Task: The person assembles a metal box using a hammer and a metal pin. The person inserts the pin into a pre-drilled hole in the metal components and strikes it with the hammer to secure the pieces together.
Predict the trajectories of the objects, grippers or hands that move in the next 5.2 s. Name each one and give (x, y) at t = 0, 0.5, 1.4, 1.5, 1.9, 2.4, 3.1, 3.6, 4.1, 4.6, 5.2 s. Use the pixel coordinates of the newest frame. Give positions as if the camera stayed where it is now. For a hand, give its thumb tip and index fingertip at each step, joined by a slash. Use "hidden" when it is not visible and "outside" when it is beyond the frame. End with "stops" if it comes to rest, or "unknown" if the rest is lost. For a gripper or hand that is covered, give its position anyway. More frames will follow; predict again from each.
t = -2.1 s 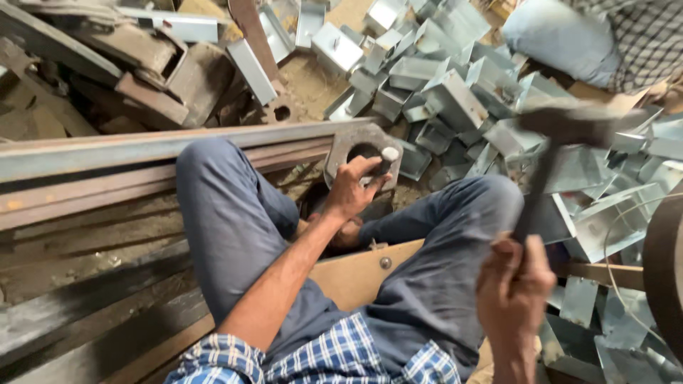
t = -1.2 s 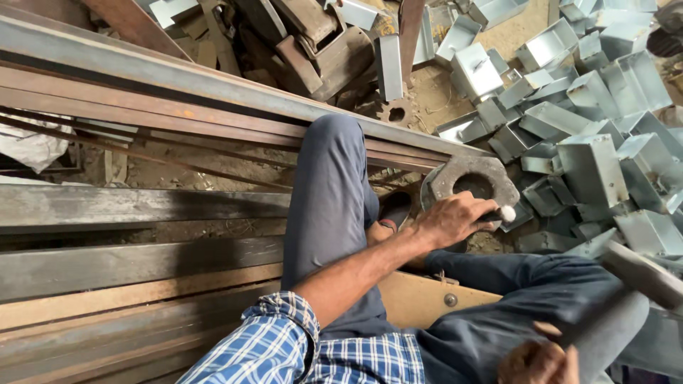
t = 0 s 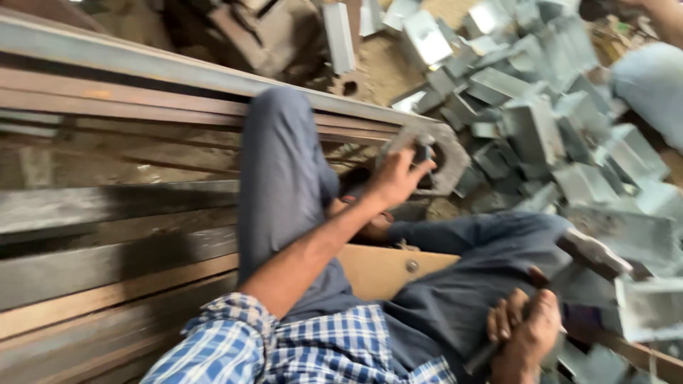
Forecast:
steel hammer with dark handle: (550, 283) (556, 279) (556, 277) (555, 275) (556, 277) (557, 276) (558, 275) (557, 274) (557, 274) (553, 273) (562, 230)
steel punch pin with mushroomed head: (420, 153) (432, 157) (455, 159) (454, 158) (438, 153) (439, 155) (440, 157) (440, 158) (440, 160) (438, 162) (436, 178)
left hand: (434, 163)/(426, 155) (437, 165)/(433, 152) (460, 173)/(455, 152) (460, 173)/(456, 152) (448, 167)/(443, 150) (447, 168)/(441, 151) (448, 170)/(439, 147) (448, 171)/(439, 145) (447, 173)/(439, 145) (446, 175)/(438, 150) (444, 189)/(439, 170)
right hand: (554, 301)/(540, 272) (548, 290)/(528, 266) (548, 289)/(528, 265) (548, 289)/(527, 264) (549, 289)/(529, 263) (552, 288)/(530, 263) (553, 289)/(529, 262) (553, 287)/(531, 262) (554, 288)/(530, 262) (552, 286)/(527, 261) (522, 246)/(510, 243)

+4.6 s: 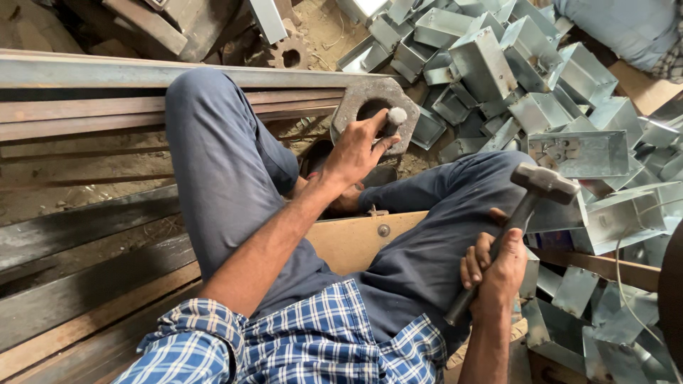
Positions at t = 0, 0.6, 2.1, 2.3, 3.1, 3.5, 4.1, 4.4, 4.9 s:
steel hammer with dark handle: (519, 218) (515, 176) (449, 166) (642, 244) (614, 222) (441, 183) (438, 204) (438, 206) (443, 199)
steel punch pin with mushroomed head: (391, 126) (391, 142) (384, 141) (383, 141) (378, 138) (378, 139) (377, 126) (370, 124) (364, 133)
left hand: (401, 138)/(390, 113) (401, 153)/(393, 133) (397, 150)/(391, 133) (396, 152)/(389, 135) (391, 147)/(385, 132) (393, 145)/(390, 122) (393, 111)/(387, 142) (386, 106)/(380, 141) (343, 90)/(350, 126)
right hand: (519, 230)/(494, 210) (477, 201)/(467, 199) (440, 197)/(435, 212) (571, 225)/(545, 206) (536, 205)/(498, 194) (439, 210)/(424, 229) (442, 218)/(425, 233) (442, 223)/(425, 237) (448, 217)/(428, 230)

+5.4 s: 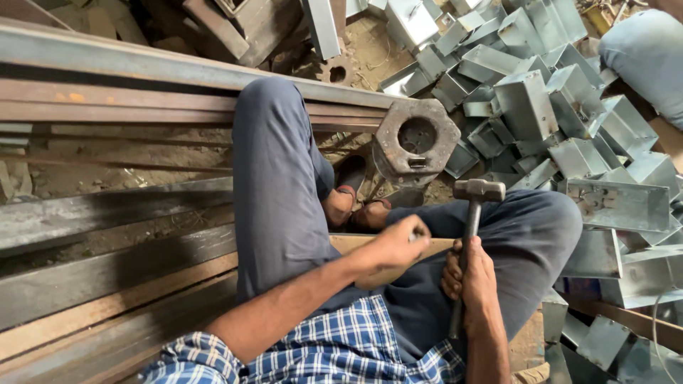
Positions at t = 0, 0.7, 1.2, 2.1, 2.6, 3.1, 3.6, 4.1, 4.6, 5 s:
steel hammer with dark handle: (472, 225) (463, 223) (463, 221) (460, 215) (459, 216) (457, 216) (454, 212) (452, 212) (453, 211) (474, 179)
steel punch pin with mushroomed head: (414, 236) (376, 259) stops
small bent metal bracket: (417, 163) hidden hidden hidden hidden (424, 152) (417, 141) (418, 139) (417, 150) (419, 152)
left hand: (430, 241)/(426, 236) (440, 187)/(425, 144) (425, 175)/(421, 154) (422, 177)/(422, 156) (432, 177)/(424, 157) (425, 148)/(421, 130) (417, 148)/(409, 142) (418, 150)/(415, 141) (417, 158)/(415, 151) (418, 179)/(414, 152)
right hand: (475, 238)/(454, 249) (461, 236)/(446, 250) (462, 234)/(447, 246) (460, 230)/(443, 242) (457, 229)/(441, 241) (454, 227)/(438, 240) (452, 223)/(436, 237) (451, 223)/(435, 236) (451, 223)/(436, 238) (463, 198)/(461, 215)

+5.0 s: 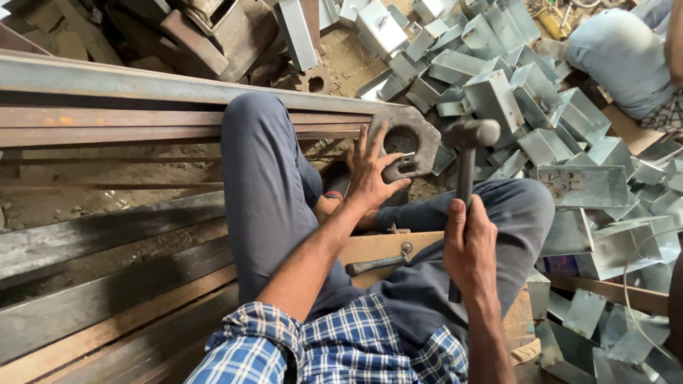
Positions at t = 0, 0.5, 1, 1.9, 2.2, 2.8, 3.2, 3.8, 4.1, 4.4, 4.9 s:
steel hammer with dark handle: (465, 181) (447, 169) (421, 177) (443, 163) (456, 189) (425, 180) (422, 170) (428, 166) (442, 202) (429, 207) (414, 193)
small bent metal bracket: (407, 157) (405, 157) (401, 165) (401, 165) (399, 159) (397, 165) (398, 162) (397, 162) (403, 158) (398, 149) (368, 119)
left hand: (407, 184)/(402, 158) (405, 185)/(399, 160) (407, 182)/(391, 147) (404, 185)/(386, 144) (402, 167)/(398, 157) (397, 184)/(396, 158) (398, 183)/(397, 156) (397, 184)/(396, 161) (402, 173)/(400, 155) (401, 156)/(399, 148) (375, 122)/(377, 123)
right hand: (456, 201)/(455, 217) (447, 187)/(452, 202) (424, 190)/(432, 203) (443, 190)/(439, 208) (441, 214)/(436, 232) (416, 202)/(423, 210) (415, 201)/(424, 203) (427, 192)/(432, 200) (442, 220)/(434, 235) (438, 222)/(427, 237) (422, 212)/(435, 201)

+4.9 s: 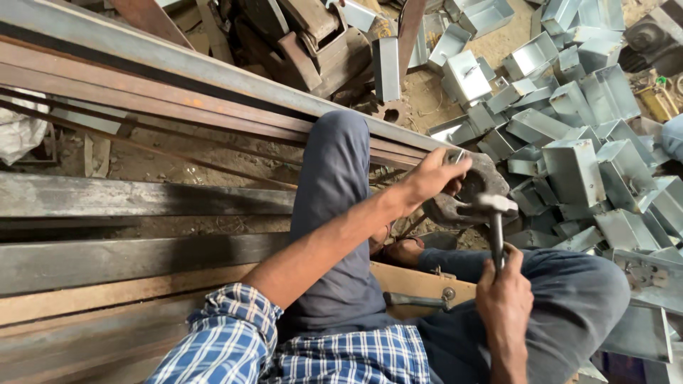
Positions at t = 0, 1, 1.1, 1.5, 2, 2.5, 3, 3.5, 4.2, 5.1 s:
steel hammer with dark handle: (497, 239) (488, 236) (488, 236) (491, 231) (491, 231) (491, 231) (491, 231) (485, 235) (489, 224) (528, 98)
small bent metal bracket: (457, 157) (482, 218) (484, 216) (496, 238) (497, 253) (496, 255) (497, 259) (470, 181) (470, 153) (474, 151)
left hand: (463, 161)/(463, 163) (486, 228)/(487, 213) (485, 226)/(485, 211) (490, 245)/(499, 233) (492, 258)/(506, 248) (491, 260)/(503, 253) (490, 261)/(500, 253) (469, 182)/(469, 177) (475, 162)/(469, 150) (475, 160)/(469, 150)
right hand: (491, 260)/(507, 253) (475, 262)/(502, 243) (476, 262)/(500, 243) (485, 256)/(518, 238) (477, 257)/(495, 249) (481, 259)/(488, 254) (484, 261)/(481, 262) (479, 255)/(507, 238) (489, 246)/(489, 249) (533, 122)/(528, 149)

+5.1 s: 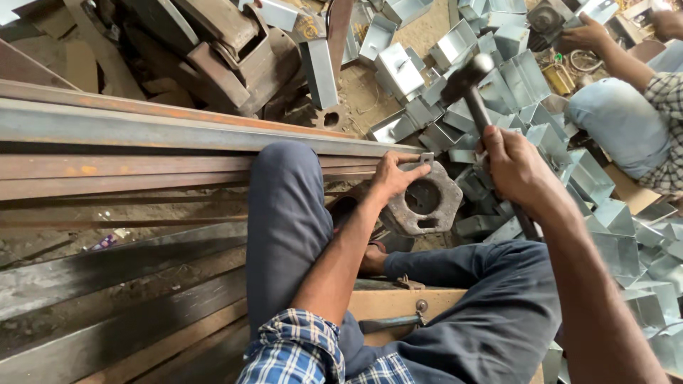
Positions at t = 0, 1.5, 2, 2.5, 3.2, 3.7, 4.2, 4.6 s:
steel hammer with dark handle: (480, 117) (464, 273) (475, 299) stops
small bent metal bracket: (425, 160) (461, 153) (453, 220) (438, 199) (466, 233) (468, 246) stops
left hand: (427, 169)/(419, 158) (455, 153)/(456, 146) (450, 231)/(450, 215) (443, 208)/(436, 197) (458, 240)/(462, 224) (463, 258)/(469, 241) (462, 257)/(463, 242) (462, 249)/(459, 242)
right hand: (485, 137)/(481, 162) (456, 294)/(473, 270) (449, 273)/(496, 234) (484, 281)/(494, 250) (447, 266)/(489, 230) (459, 265)/(475, 244) (461, 267)/(473, 246) (465, 259)/(471, 251)

